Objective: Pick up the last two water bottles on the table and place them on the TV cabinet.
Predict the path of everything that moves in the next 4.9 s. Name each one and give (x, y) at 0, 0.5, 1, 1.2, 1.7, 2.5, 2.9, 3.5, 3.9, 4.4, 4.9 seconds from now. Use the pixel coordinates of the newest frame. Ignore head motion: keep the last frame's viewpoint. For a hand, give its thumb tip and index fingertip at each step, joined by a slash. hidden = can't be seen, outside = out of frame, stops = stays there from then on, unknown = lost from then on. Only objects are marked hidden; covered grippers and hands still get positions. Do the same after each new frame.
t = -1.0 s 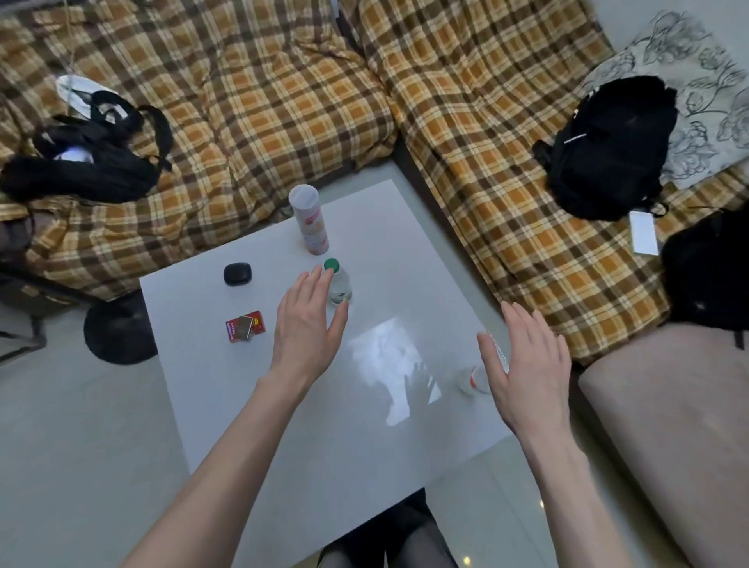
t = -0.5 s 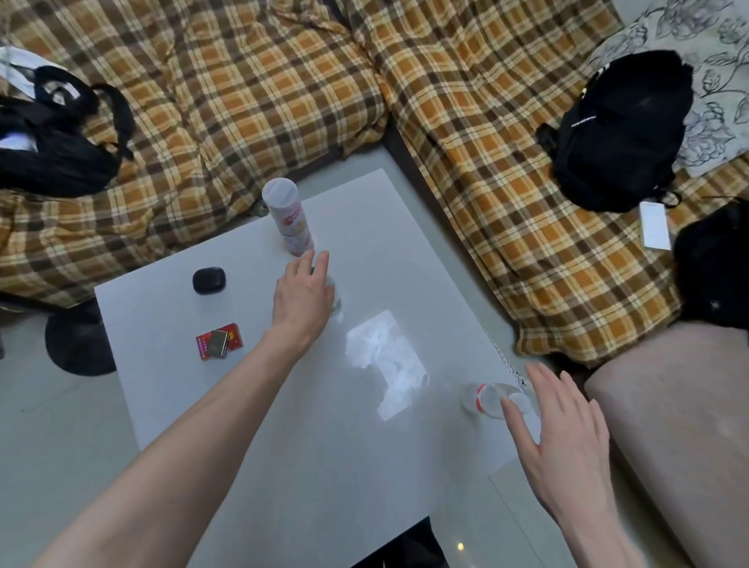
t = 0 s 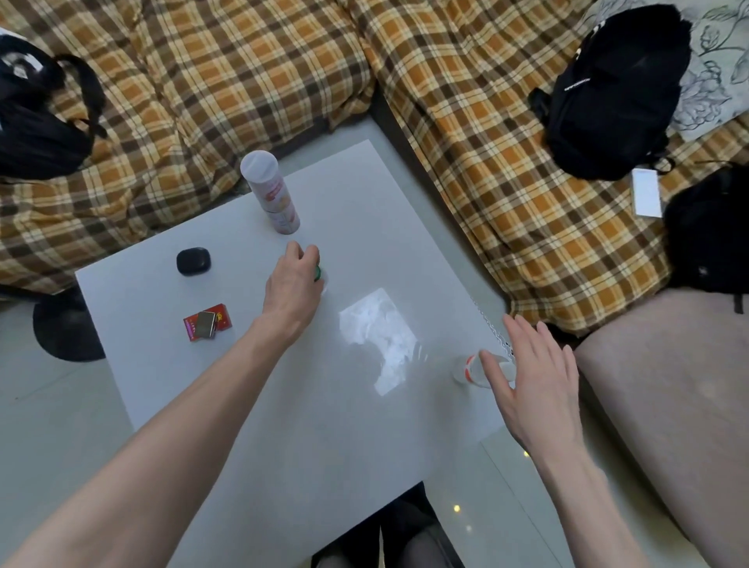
green-capped water bottle: (317, 280) (387, 334) (402, 347) (407, 353) (454, 399) outside outside outside outside outside outside
white-capped water bottle with red label: (482, 370) (482, 370) (483, 371) (486, 375) (536, 422) outside outside outside outside outside outside
left hand: (313, 277)/(310, 271) (380, 326)/(372, 317) (392, 345)/(386, 337) (397, 351)/(391, 341) (449, 387)/(443, 375) outside outside outside outside outside outside
right hand: (490, 354)/(512, 321) (484, 376)/(500, 343) (496, 380)/(497, 367) (500, 373)/(509, 366) (560, 418)/(576, 416) outside outside unknown

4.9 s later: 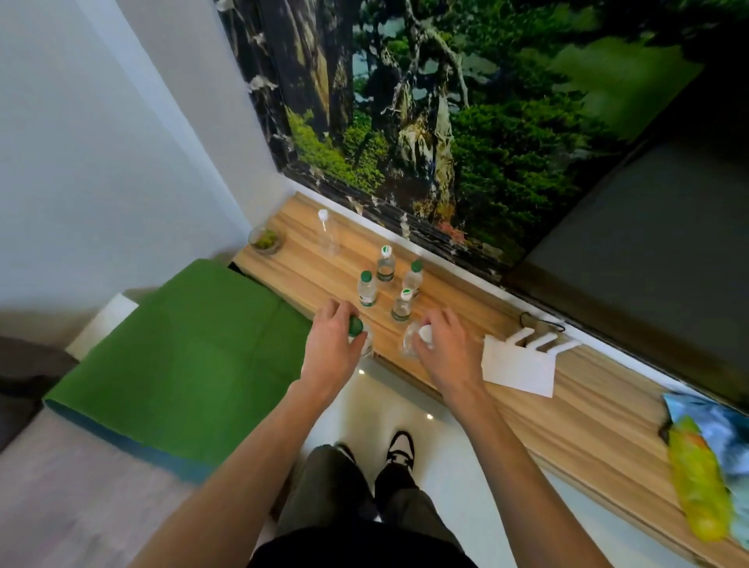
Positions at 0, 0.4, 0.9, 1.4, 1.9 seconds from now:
green-capped water bottle: (360, 337) (352, 304) (351, 299) (357, 302) (358, 303)
white-capped water bottle with red label: (415, 338) (397, 316) (386, 312) stops
left hand: (364, 337)/(356, 319) (352, 315)/(350, 298) (350, 308)/(350, 294) (355, 309)/(359, 297) (353, 309)/(359, 299)
right hand: (418, 334)/(423, 322) (399, 318)/(405, 308) (387, 317)/(394, 311) (382, 319)/(388, 312) (380, 319)/(388, 312)

